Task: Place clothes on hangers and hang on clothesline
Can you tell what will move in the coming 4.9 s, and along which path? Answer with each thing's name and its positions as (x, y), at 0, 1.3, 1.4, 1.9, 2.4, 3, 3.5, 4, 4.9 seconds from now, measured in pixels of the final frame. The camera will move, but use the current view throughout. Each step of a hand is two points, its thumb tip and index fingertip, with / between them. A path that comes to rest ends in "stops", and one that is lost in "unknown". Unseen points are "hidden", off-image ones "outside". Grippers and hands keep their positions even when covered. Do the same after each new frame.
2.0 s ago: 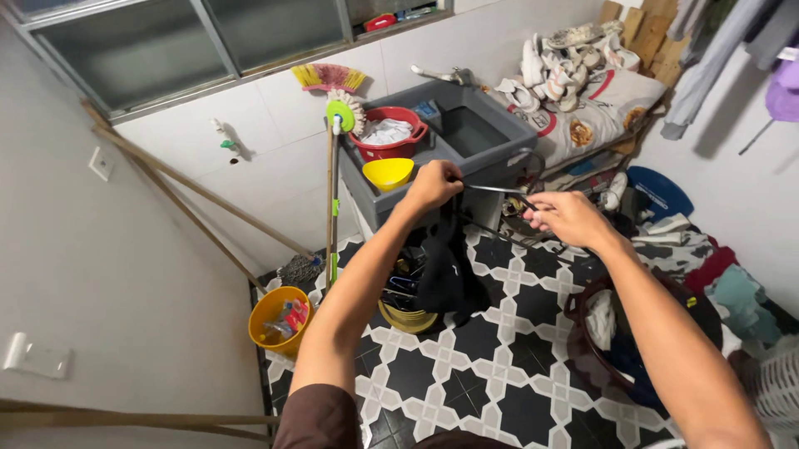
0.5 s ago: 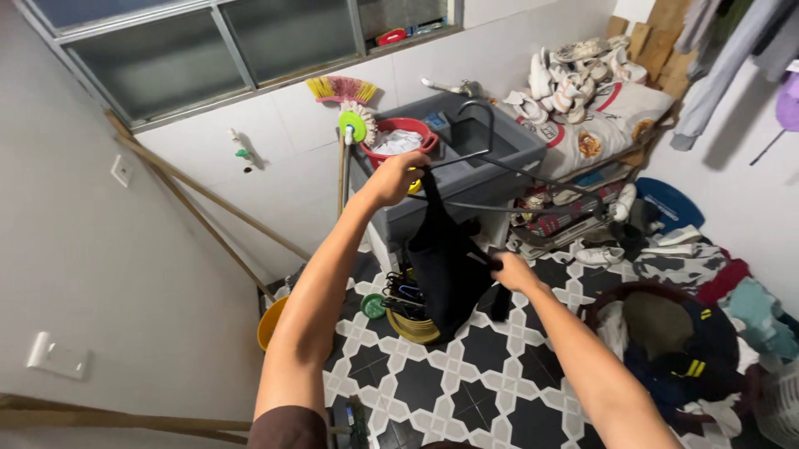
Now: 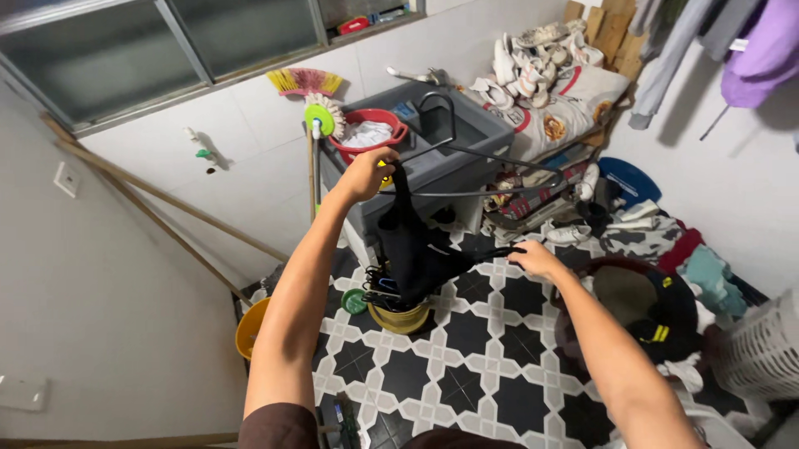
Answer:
black tank top: (422, 256) (471, 257) (477, 259) (504, 246) (573, 169) (594, 101) (582, 5) outside outside
thin black hanger: (456, 168) (471, 206) (477, 198) (535, 174) (608, 95) outside outside outside outside
left hand: (395, 167)/(400, 154) (425, 197)/(433, 191) (433, 194)/(440, 188) (484, 153)/(489, 154) (562, 85)/(559, 85) outside outside outside outside
right hand: (512, 256)/(511, 255) (512, 203)/(520, 198) (521, 207)/(529, 192) (590, 195)/(584, 185) (665, 119)/(662, 113) (678, 27)/outside outside outside outside

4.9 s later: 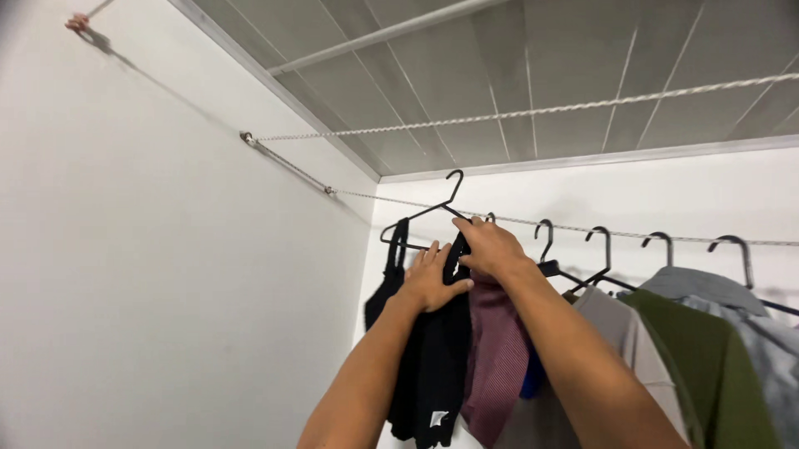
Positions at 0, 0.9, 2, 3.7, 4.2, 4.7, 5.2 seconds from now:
black tank top: (424, 355) (408, 373) outside hidden hidden hidden hidden
thin black hanger: (439, 224) (427, 266) (460, 266) hidden hidden hidden hidden
left hand: (473, 283)/(448, 246) (443, 321)/(429, 290) (526, 363)/(499, 281) unknown
right hand: (464, 263)/(455, 222) (432, 311)/(432, 258) (681, 334)/(661, 275) unknown

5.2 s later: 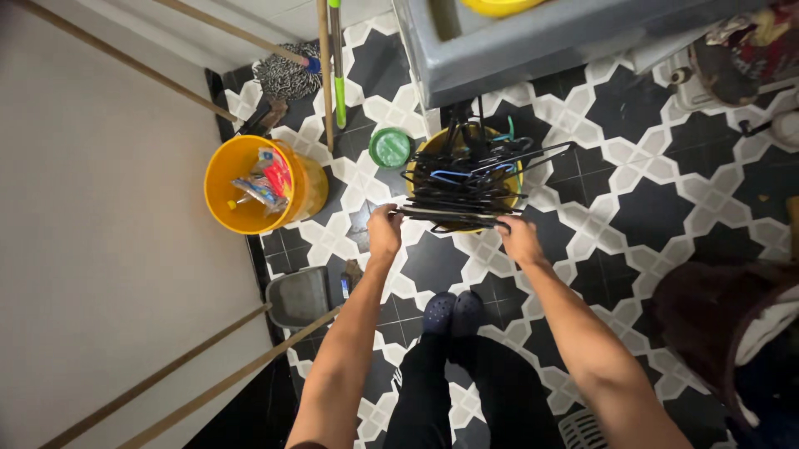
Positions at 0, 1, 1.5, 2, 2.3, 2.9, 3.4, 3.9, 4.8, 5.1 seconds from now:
black hanger with wide neck: (452, 216) (516, 194) outside outside outside outside outside outside stops
left hand: (400, 214)/(395, 205) (410, 167)/(403, 155) outside outside outside outside outside outside (731, 401)/(721, 369) (723, 337)/(736, 312)
right hand: (503, 227)/(498, 218) (623, 215)/(633, 196) outside outside outside outside outside outside (675, 445)/(667, 446) (758, 368)/(754, 367)

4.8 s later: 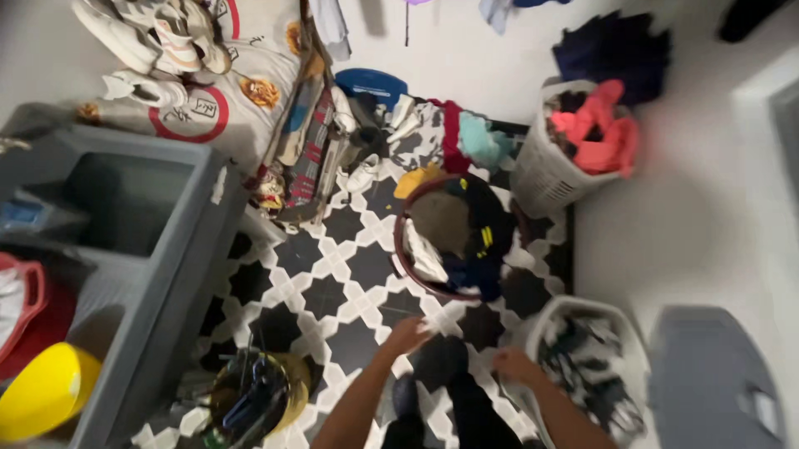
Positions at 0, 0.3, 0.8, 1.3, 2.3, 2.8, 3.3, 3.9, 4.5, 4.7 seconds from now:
olive green garment: (439, 222) (439, 222) (456, 225) (488, 184) (490, 285) (445, 354) outside outside outside outside
left hand: (437, 339)/(427, 328) (429, 305)/(421, 288) (434, 298)/(421, 273) (476, 211)/(460, 183) (553, 66)/(520, 100) (455, 166)/(453, 178) (378, 391)/(375, 380) outside outside outside
right hand: (493, 367)/(497, 371) (468, 284)/(470, 284) (469, 247)/(476, 238) (487, 172)/(496, 169) (571, 116)/(543, 120) (469, 347)/(505, 282) outside/(596, 431) outside outside outside

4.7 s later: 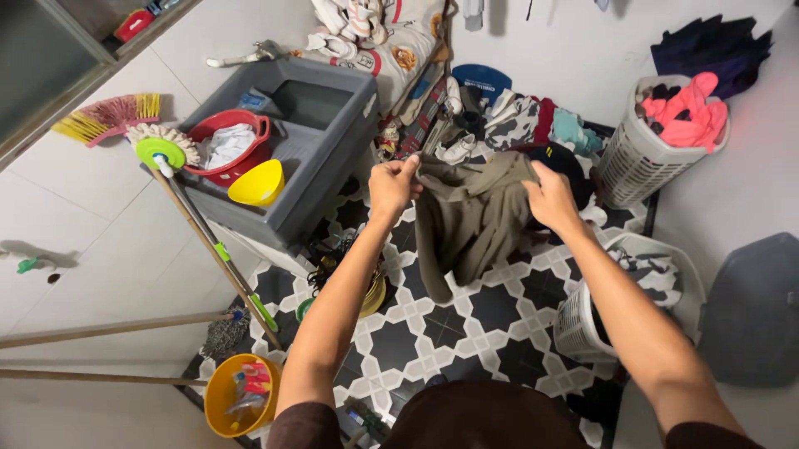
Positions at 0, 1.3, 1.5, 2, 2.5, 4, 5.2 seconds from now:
black hanger with wide neck: (647, 320) (647, 320) (647, 320) (647, 320) (647, 320) (647, 333) (545, 87)
olive green garment: (472, 218) (503, 255) (516, 225) (531, 231) (564, 261) (573, 259) (494, 239)
left hand: (418, 156)/(423, 171) (464, 203)/(464, 202) (461, 187)/(463, 186) (462, 203)/(464, 201) (528, 226)/(512, 251) (569, 239)/(561, 239) (473, 157)/(456, 165)
right hand: (524, 179)/(521, 175) (597, 206)/(597, 196) (596, 190)/(590, 186) (599, 181)/(580, 170) (614, 202)/(600, 189) (645, 353)/(652, 356) (554, 127)/(558, 117)

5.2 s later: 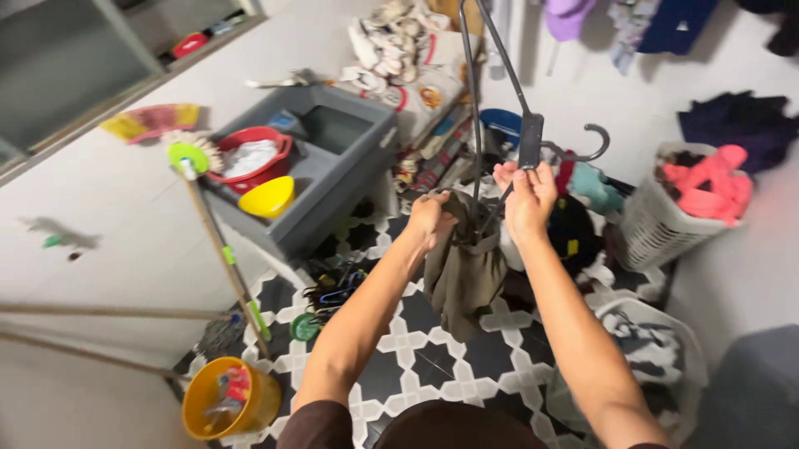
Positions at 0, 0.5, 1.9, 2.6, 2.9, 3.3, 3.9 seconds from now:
black hanger with wide neck: (509, 131) (418, 180) (404, 204) (382, 215) (373, 228) (378, 216) (393, 231)
olive green garment: (464, 268) (407, 269) (361, 256) (351, 264) (349, 260) (356, 258) (359, 252)
left hand: (452, 188)/(440, 194) (381, 180)/(378, 188) (321, 174)/(322, 184) (300, 177)/(301, 187) (309, 185)/(309, 193) (309, 189)/(309, 199) (310, 165)/(312, 175)
right hand: (522, 169)/(527, 160) (442, 205)/(446, 198) (409, 206)/(408, 211) (389, 224)/(386, 225) (388, 243)/(386, 251) (401, 234)/(396, 236) (410, 244)/(411, 243)

